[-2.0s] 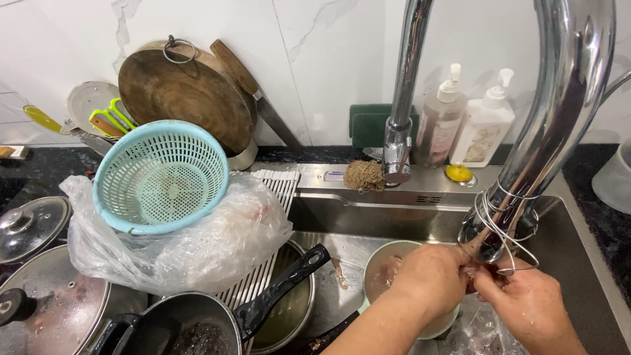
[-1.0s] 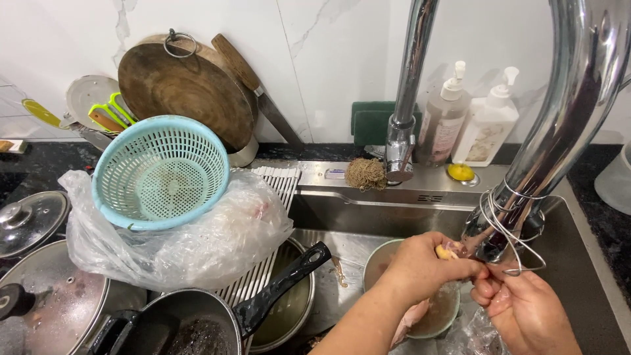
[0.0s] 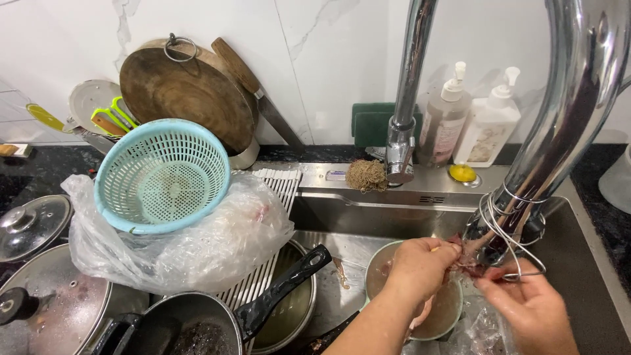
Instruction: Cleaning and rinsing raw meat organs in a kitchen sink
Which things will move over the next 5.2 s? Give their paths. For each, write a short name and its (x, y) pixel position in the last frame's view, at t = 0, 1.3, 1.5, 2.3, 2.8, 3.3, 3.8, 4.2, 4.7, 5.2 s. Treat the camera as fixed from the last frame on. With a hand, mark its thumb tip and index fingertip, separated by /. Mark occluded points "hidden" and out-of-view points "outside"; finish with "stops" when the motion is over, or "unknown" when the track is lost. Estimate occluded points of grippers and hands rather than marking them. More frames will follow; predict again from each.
dark red raw liver piece: (467, 262) (471, 271) (475, 273) (469, 259) (482, 270) (491, 285) (502, 288) (503, 282) (493, 276) (496, 275)
left hand: (457, 248)/(461, 254) (481, 244)/(465, 264) (489, 239)/(468, 265) (466, 261)/(470, 259) (487, 258)/(474, 261) (488, 255)/(476, 268) (488, 271)/(476, 258) (508, 282)/(478, 278) (491, 265)/(474, 273) (490, 255)/(465, 272)
right hand: (482, 280)/(490, 276) (479, 265)/(481, 258) (485, 267)/(485, 255) (492, 259)/(491, 262) (510, 267)/(500, 259) (508, 274)/(484, 271) (514, 281)/(516, 262) (521, 274)/(529, 250) (502, 258)/(518, 241) (504, 244)/(512, 232)

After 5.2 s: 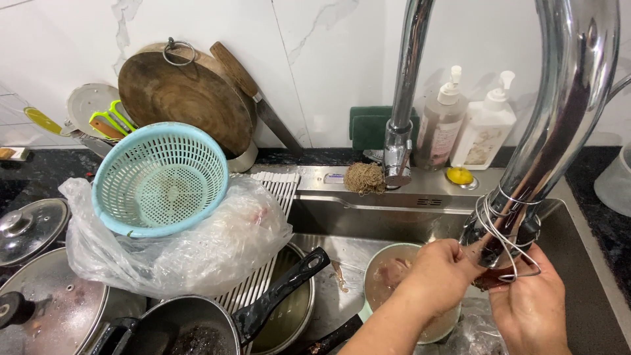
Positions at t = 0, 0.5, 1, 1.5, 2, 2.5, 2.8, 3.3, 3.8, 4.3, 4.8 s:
dark red raw liver piece: (493, 276) (497, 276) (495, 274) (488, 280) (489, 280) (492, 278) (478, 280) (491, 283) (498, 283) (500, 282) (501, 287)
left hand: (487, 255)/(462, 273) (486, 258)/(487, 250) (488, 266)/(493, 252) (481, 241)/(462, 264) (482, 249)/(459, 262) (484, 273)/(492, 245) (482, 245)/(458, 260) (488, 277)/(489, 246) (488, 239)/(468, 256) (491, 277)/(498, 231) (458, 259)/(456, 246)
right hand: (501, 245)/(509, 233) (513, 240)/(510, 219) (493, 242)/(494, 235) (493, 242)/(487, 237) (487, 256)/(492, 243) (487, 251)/(490, 248) (475, 259)/(474, 243) (477, 264)/(483, 253) (485, 275)/(495, 261) (486, 273)/(494, 257) (491, 279)/(498, 261)

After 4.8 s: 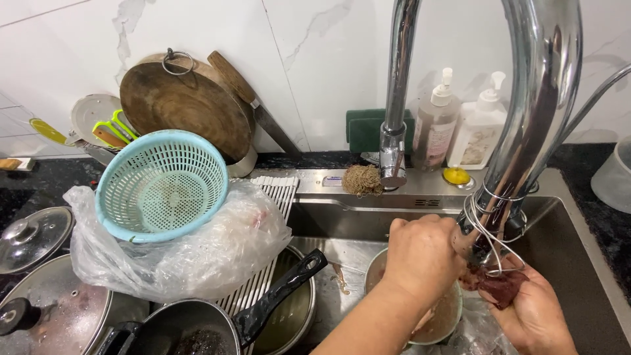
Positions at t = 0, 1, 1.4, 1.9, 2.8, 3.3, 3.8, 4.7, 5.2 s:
dark red raw liver piece: (498, 286) (476, 271) (506, 284) (505, 284) (499, 285) (496, 290) (489, 290) (428, 255) (460, 273)
pale pink raw meat with gizzard: (424, 319) (404, 327) hidden hidden hidden (417, 321) (411, 318) (410, 312) (422, 311)
left hand: (453, 259)/(451, 245) (429, 239)/(445, 256) (482, 284)/(474, 276) (453, 248)/(463, 289) (459, 260)/(457, 274) (462, 263)/(462, 277) (459, 258)/(458, 275) (400, 222)/(423, 246) (466, 232)/(458, 243)
right hand: (489, 278)/(495, 261) (479, 254)/(484, 231) (516, 253)/(512, 257) (515, 264)/(512, 252) (503, 261)/(495, 254) (503, 268)/(499, 258) (510, 268)/(499, 267) (434, 260)/(430, 238) (472, 201)/(469, 188)

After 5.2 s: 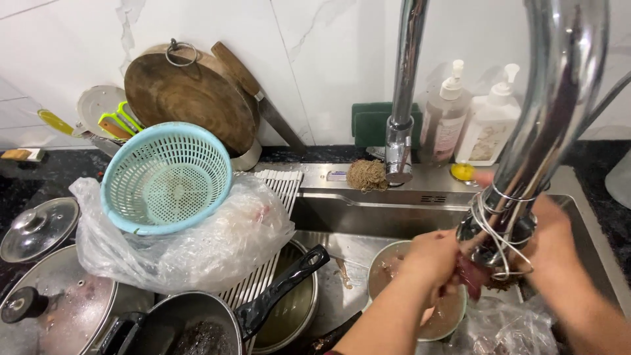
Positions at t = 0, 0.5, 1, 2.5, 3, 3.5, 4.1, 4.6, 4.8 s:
dark red raw liver piece: (470, 273) hidden hidden hidden (295, 281) (257, 301) (216, 322) stops
pale pink raw meat with gizzard: (430, 311) (424, 310) (418, 309) (406, 298) (415, 305) (414, 307) (448, 300) (459, 292) (461, 289)
left hand: (477, 232)/(468, 243) (485, 262)/(470, 258) (455, 241)/(491, 213) (399, 274)/(400, 260) (292, 301)/(302, 263) (294, 301)/(290, 283) (446, 266)/(454, 272) (459, 282)/(465, 283) (467, 269)/(468, 280)
right hand: (485, 201)/(482, 187) (396, 146)/(385, 134) (385, 135)/(377, 126) unknown

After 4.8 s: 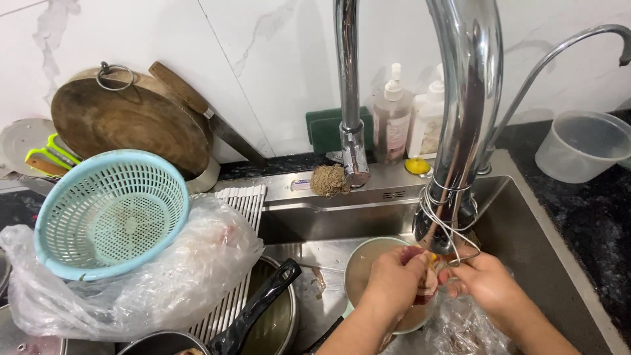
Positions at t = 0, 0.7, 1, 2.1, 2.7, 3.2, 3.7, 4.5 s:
pale pink raw meat with gizzard: (424, 274) (423, 290) (425, 281) (431, 277) (437, 281) (440, 300) (443, 290) (432, 305)
left hand: (426, 254)/(427, 265) (436, 259)/(440, 284) (427, 240)/(437, 270) (435, 285)/(432, 278) (440, 295)/(440, 291) (445, 316)/(439, 313) (440, 287)/(438, 300) (435, 286)/(428, 308)
right hand: (448, 275)/(434, 263) (438, 278)/(437, 289) (441, 275)/(433, 247) (440, 268)/(437, 259) (457, 268)/(444, 258) (450, 281)/(451, 286) (445, 285)/(438, 280) (451, 282)/(434, 267)

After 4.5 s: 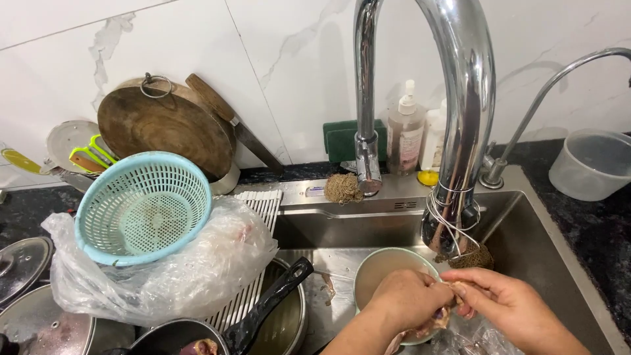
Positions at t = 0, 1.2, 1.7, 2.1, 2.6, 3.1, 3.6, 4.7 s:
pale pink raw meat with gizzard: (441, 311) (449, 294) (447, 284) (440, 274) (444, 282) (432, 281) (428, 287) (423, 288)
left hand: (443, 290)/(436, 311) (452, 278)/(451, 296) (445, 274)/(448, 286) (435, 255)/(445, 262) (447, 274)/(449, 271) (423, 263)/(419, 265) (436, 287)/(421, 281) (423, 301)/(420, 278)
right hand: (460, 291)/(444, 276) (473, 280)/(467, 282) (452, 288)/(447, 288) (470, 277)/(458, 271) (466, 276)/(458, 271) (461, 294)/(453, 282) (461, 295)/(448, 285) (451, 301)/(443, 290)

